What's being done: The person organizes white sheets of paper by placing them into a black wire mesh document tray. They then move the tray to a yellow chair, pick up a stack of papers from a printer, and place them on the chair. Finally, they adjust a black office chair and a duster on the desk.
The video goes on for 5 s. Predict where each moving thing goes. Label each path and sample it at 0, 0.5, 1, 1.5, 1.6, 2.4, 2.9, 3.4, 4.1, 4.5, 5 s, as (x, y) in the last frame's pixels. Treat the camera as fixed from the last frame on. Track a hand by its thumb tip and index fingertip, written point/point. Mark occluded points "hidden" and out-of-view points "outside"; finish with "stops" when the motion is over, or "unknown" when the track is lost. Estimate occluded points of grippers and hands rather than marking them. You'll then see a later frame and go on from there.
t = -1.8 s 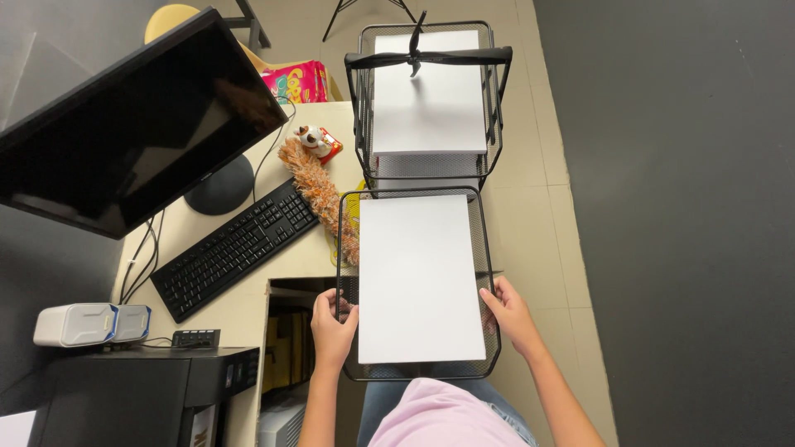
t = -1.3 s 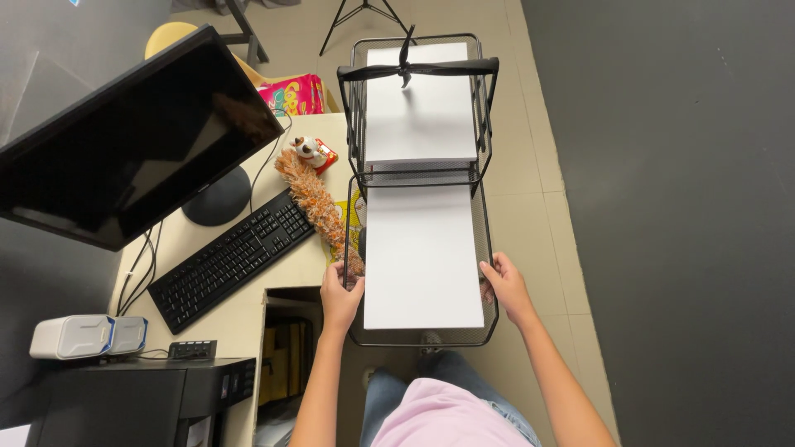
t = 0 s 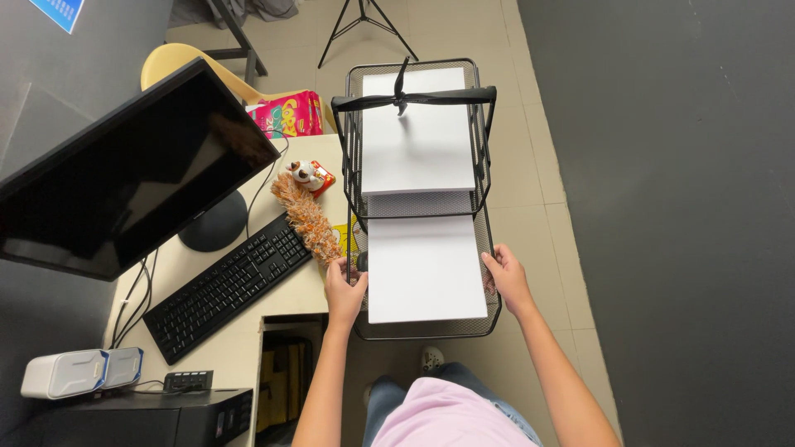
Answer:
black wire mesh tray: (425, 258) (423, 246) (421, 221) (421, 201) (422, 199) (420, 195) (419, 182) stops
stack of white paper: (425, 251) (424, 240) (424, 227) (423, 236) (424, 236) (422, 241) hidden hidden hidden hidden hidden
left hand: (368, 273)/(349, 261) (362, 255)/(348, 245) (358, 225)/(350, 217) (354, 197)/(339, 178) (351, 192)/(339, 173) (358, 174)/(339, 145) (360, 164)/(343, 153) (360, 156)/(344, 153) (358, 166)/(342, 151) (360, 170)/(347, 161) (361, 193)/(359, 189)
right hand: (484, 254)/(485, 258) (481, 238)/(483, 243) (477, 216)/(479, 215) (477, 194)/(477, 186) (479, 191)/(479, 183) (465, 171)/(485, 147) (473, 160)/(486, 149) (475, 152)/(487, 148) (471, 157)/(482, 140) (472, 164)/(481, 152) (480, 180)/(475, 176)

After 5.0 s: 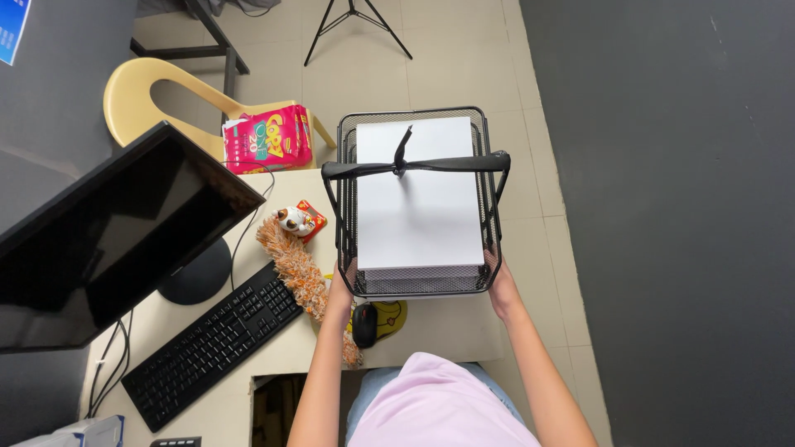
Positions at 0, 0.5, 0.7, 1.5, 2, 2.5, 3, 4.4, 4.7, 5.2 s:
left hand: (355, 260)/(353, 250) (378, 300)/(345, 291) (409, 306)/(378, 293) (412, 302)/(409, 306) (414, 301)/(413, 305) (410, 302)/(411, 310) (407, 301)/(407, 310) (406, 299)/(405, 310) (403, 301)/(405, 310) (394, 315)/(397, 306)
right hand: (488, 253)/(481, 241) (487, 285)/(475, 284) (471, 296)/(457, 293) (433, 316)/(428, 311) (428, 306)/(423, 301) (421, 306)/(419, 300) (415, 301)/(415, 297) (425, 293)/(419, 298) (425, 296)/(420, 303) (424, 302)/(420, 307)

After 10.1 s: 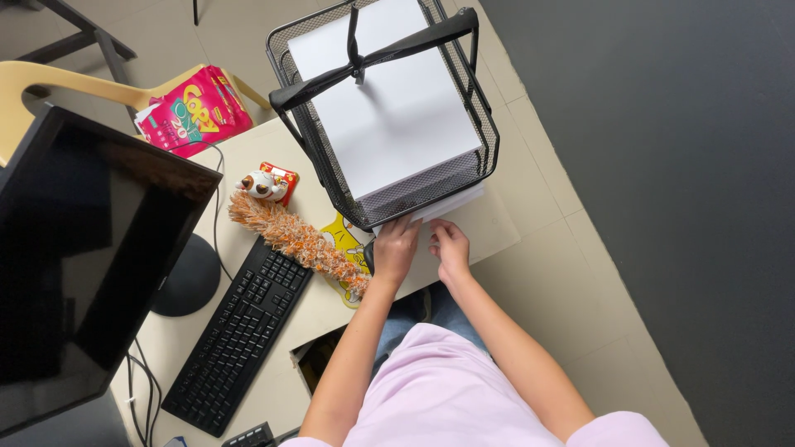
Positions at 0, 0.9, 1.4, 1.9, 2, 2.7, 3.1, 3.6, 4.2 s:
white sheet of paper: (443, 207) (445, 209) (449, 208) (460, 215) (467, 217) (478, 217) (509, 234) (542, 286) (455, 255)
left hand: (414, 233)/(419, 220) (414, 232)/(420, 222) (408, 236)/(422, 219) (406, 237)/(422, 217) (408, 236)/(422, 217) (413, 240)/(426, 222) (423, 243)/(432, 223) (459, 285)/(451, 273) (405, 295)/(382, 284)
right hand: (436, 226)/(432, 222) (433, 218)/(429, 220) (438, 218)/(438, 225) (476, 229)/(476, 235) (493, 236)/(492, 241) (512, 236)/(508, 234) (572, 265)/(566, 257) (598, 294)/(586, 288) (513, 261)/(511, 238)

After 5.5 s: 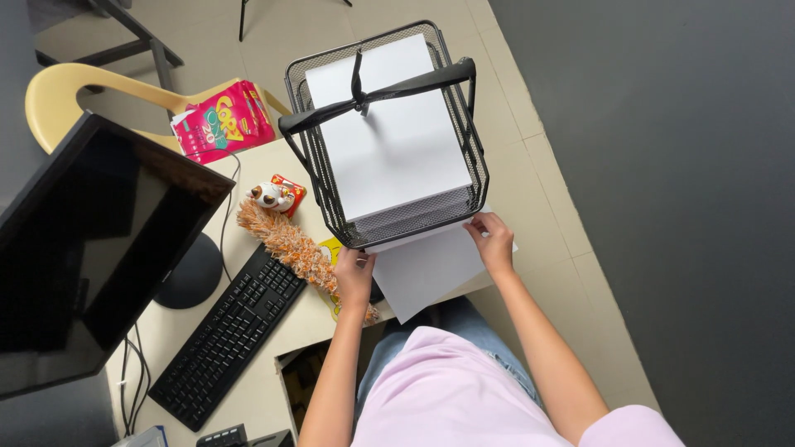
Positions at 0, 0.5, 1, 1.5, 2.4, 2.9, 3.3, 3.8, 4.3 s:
white sheet of paper: hidden hidden hidden hidden hidden (399, 246) (394, 249) (405, 253) (419, 260)
left hand: (374, 256)/(366, 249) (374, 252)/(364, 251) (376, 251)/(365, 245) (382, 255)/(375, 257) (382, 249)/(383, 251) (383, 251)/(386, 250) (385, 255)/(388, 254) (389, 266)/(393, 268) (401, 304)/(403, 308)
right hand: (466, 225)/(474, 219) (466, 222)/(476, 220) (460, 226)/(469, 220) (459, 229)/(472, 225) (413, 256)/(416, 249) (403, 250)/(400, 245) (405, 249)/(402, 244) stops

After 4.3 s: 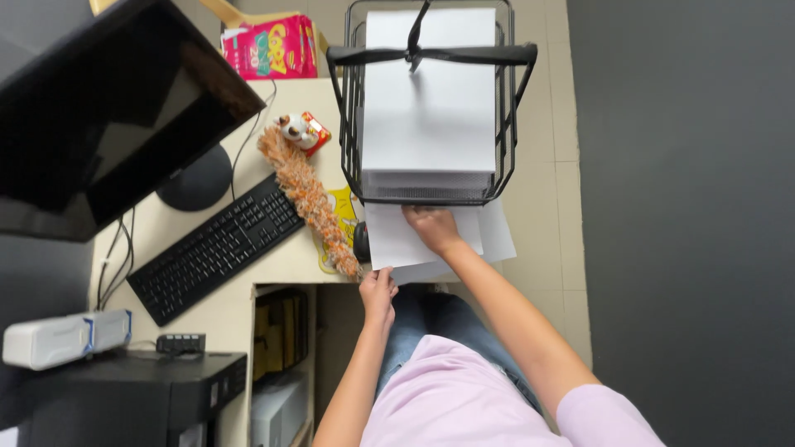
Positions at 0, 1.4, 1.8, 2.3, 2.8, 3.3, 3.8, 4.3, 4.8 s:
white sheet of paper: (420, 230) (417, 306) (441, 305) (455, 293) (453, 281) (453, 253) (432, 242) (413, 252) (416, 269)
white sheet of paper: hidden hidden hidden hidden (411, 339) (404, 297) (342, 272) (329, 287) (392, 325)
left hand: (389, 266)/(389, 271) (418, 388)/(420, 382) (409, 381)/(412, 377) (405, 343)/(405, 344) (400, 316)/(393, 318) (396, 283)/(394, 277) (300, 283)/(297, 274) (302, 297)/(312, 288) (360, 283)/(345, 266)
right hand: (415, 215)/(405, 204) (447, 279)/(458, 250) (484, 310)/(486, 307) (480, 321)/(487, 318) (482, 309)/(488, 305) (479, 279)/(483, 278) (458, 269)/(459, 270) (434, 283)/(438, 283) (442, 290)/(445, 290)

